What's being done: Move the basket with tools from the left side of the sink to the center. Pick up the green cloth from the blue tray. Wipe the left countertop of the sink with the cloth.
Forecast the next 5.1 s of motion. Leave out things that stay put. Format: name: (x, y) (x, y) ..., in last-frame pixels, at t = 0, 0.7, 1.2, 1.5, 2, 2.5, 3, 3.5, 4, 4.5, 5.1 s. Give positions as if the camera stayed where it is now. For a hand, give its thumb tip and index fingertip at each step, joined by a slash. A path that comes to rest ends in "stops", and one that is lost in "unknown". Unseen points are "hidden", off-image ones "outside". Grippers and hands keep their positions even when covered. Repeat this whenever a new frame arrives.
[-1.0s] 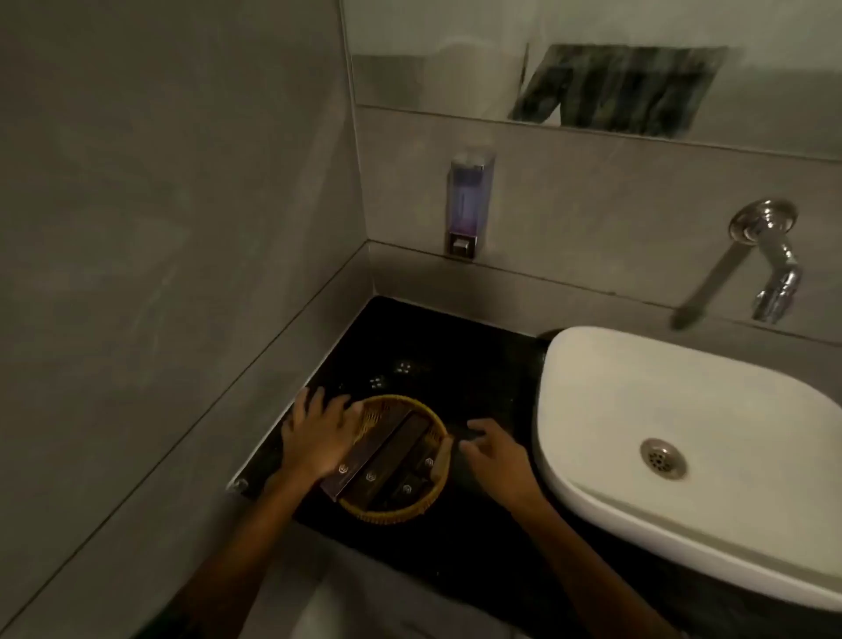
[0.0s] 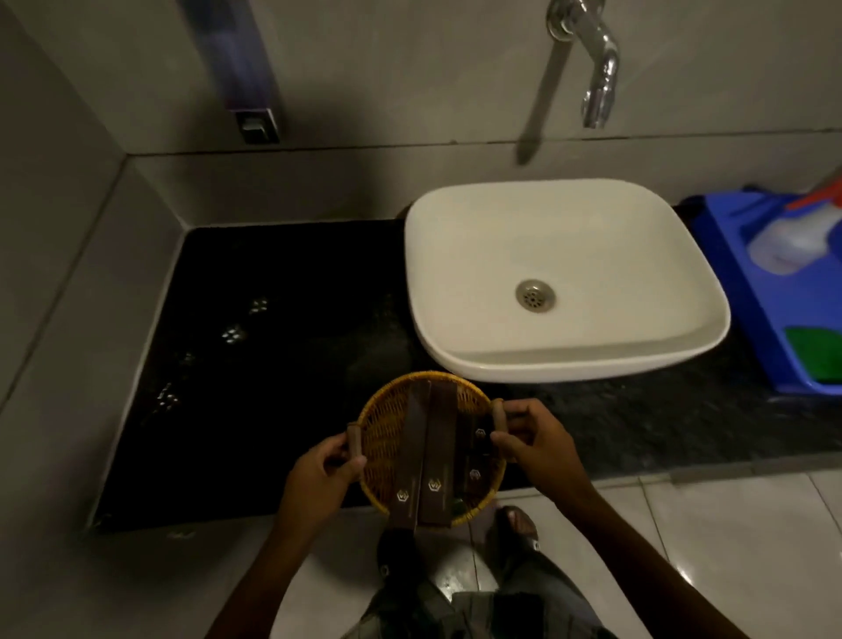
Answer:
folded green cloth: (818, 353) (818, 353) (809, 353) outside (435, 320) (191, 469) (177, 415) (238, 317) (212, 305) (292, 358) (278, 274)
left hand: (362, 462)/(349, 435) (787, 314)/(802, 302) (835, 375)/(805, 366) (825, 301)/(811, 272) (408, 329)/(412, 319) (167, 460)/(138, 453) (194, 404)/(154, 391) (271, 312)/(245, 289) (227, 299)/(203, 281) (304, 372)/(303, 331) (302, 273)/(287, 251)
right hand: (492, 437)/(498, 415) outside (821, 331)/(828, 344) outside (449, 298)/(451, 286) (245, 389)/(261, 372) (354, 314)/(383, 296) (357, 308)/(382, 286) (358, 306)/(383, 286) (366, 305)/(383, 286) (366, 305)/(383, 287)

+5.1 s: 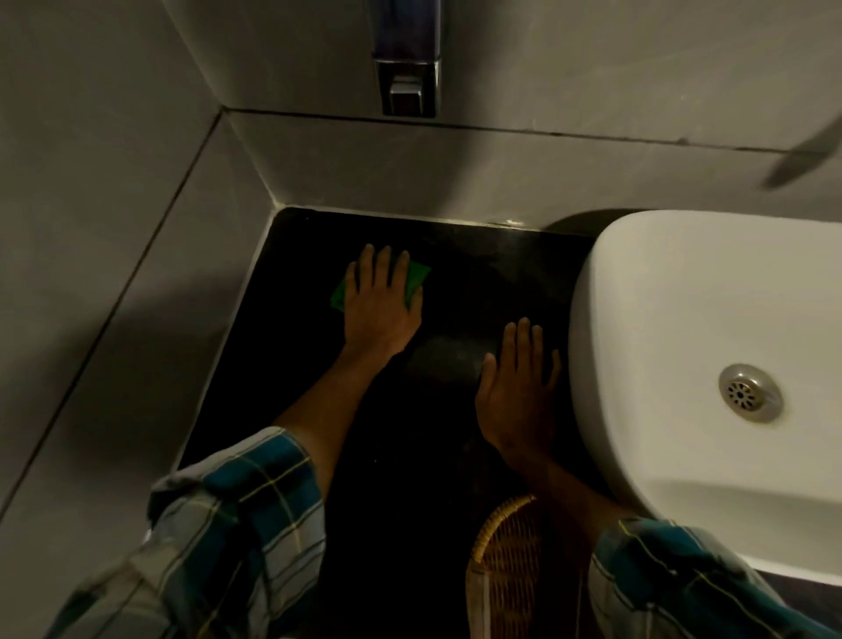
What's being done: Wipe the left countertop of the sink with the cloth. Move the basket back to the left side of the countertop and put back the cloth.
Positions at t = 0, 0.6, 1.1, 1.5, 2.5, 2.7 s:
round wicker basket with dark boxes: (545, 584) (545, 584) (578, 615) (440, 556) (369, 534) (369, 534)
folded green cloth: (382, 287) (403, 345) (403, 345) (403, 345) (391, 351) (449, 377)
left hand: (415, 295)/(399, 260) (437, 450)/(412, 396) (493, 630)/(464, 542) (339, 558)/(321, 490) (316, 481)/(306, 429) (411, 428)/(377, 361)
right hand: (495, 357)/(516, 332) (493, 438)/(510, 379) outside/(710, 590) (540, 591)/(552, 527) (396, 356)/(407, 332) (452, 375)/(452, 346)

